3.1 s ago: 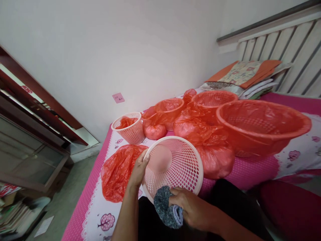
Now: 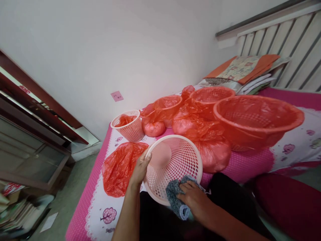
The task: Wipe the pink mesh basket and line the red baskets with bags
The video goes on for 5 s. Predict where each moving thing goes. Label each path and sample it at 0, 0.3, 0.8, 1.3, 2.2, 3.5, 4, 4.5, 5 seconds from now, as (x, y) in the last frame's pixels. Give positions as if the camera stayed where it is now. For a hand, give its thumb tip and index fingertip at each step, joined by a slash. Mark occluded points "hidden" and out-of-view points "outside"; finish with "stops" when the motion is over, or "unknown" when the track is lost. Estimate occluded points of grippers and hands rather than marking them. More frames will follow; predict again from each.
grey-blue cleaning cloth: (180, 196) (188, 182) (186, 186) (169, 190) (177, 162) (159, 166) (160, 171) (163, 177) (166, 185)
left hand: (152, 152)/(155, 145) (151, 151)/(154, 144) (151, 152)/(147, 145) (144, 162)/(137, 151) (152, 146)/(152, 136) stops
right hand: (181, 203)/(177, 200) (187, 184)/(182, 182) (183, 188)/(183, 189) (169, 207)/(164, 192) (174, 162)/(172, 157) (156, 171)/(158, 170) (160, 179)/(161, 180) unknown

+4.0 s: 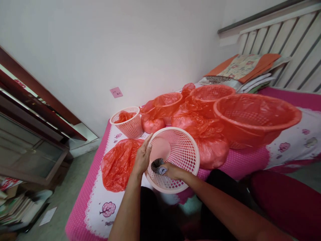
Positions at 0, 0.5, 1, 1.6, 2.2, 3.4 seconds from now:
grey-blue cleaning cloth: (159, 167) (161, 173) (165, 180) (175, 186) (188, 167) (174, 178)

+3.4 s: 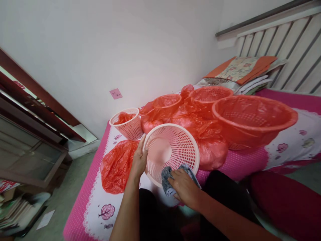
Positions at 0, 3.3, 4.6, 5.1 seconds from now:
pink mesh basket: (170, 155) hidden (174, 162) (173, 161)
grey-blue cleaning cloth: (174, 179) hidden (188, 197) (172, 167)

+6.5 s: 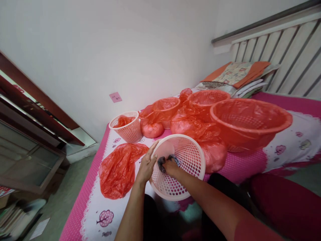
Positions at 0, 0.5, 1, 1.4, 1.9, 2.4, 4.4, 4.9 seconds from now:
grey-blue cleaning cloth: (165, 163) (166, 164) (169, 172) (172, 180) (176, 193) (189, 186) hidden (163, 169)

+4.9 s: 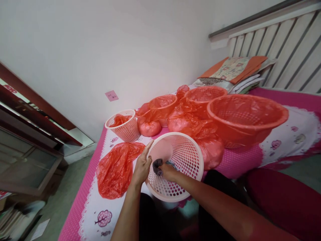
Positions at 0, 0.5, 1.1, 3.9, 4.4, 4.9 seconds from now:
grey-blue cleaning cloth: (160, 167) (170, 175) (186, 189) (163, 167) (162, 176) (187, 192)
left hand: (153, 155)/(152, 140) (154, 155)/(152, 141) (153, 155)/(151, 141) (162, 142)/(166, 136) (161, 144)/(165, 137) (160, 136)/(163, 133)

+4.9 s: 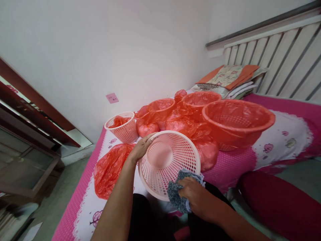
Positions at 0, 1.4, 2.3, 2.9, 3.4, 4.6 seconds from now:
pink mesh basket: (169, 165) (159, 158) (155, 150) (153, 143) (152, 144) (160, 164)
grey-blue cleaning cloth: (181, 191) (174, 171) (167, 158) (163, 150) (163, 151) (180, 168)
left hand: (156, 137)/(160, 134) (139, 137)/(141, 140) (134, 197)/(136, 198) (133, 194)/(136, 199) (138, 198)/(139, 198) (156, 188)/(157, 180)
right hand: (184, 197)/(182, 203) (173, 176)/(166, 175) (164, 163)/(160, 164) (159, 153)/(156, 156) (159, 155)/(157, 157) (185, 176)/(175, 168)

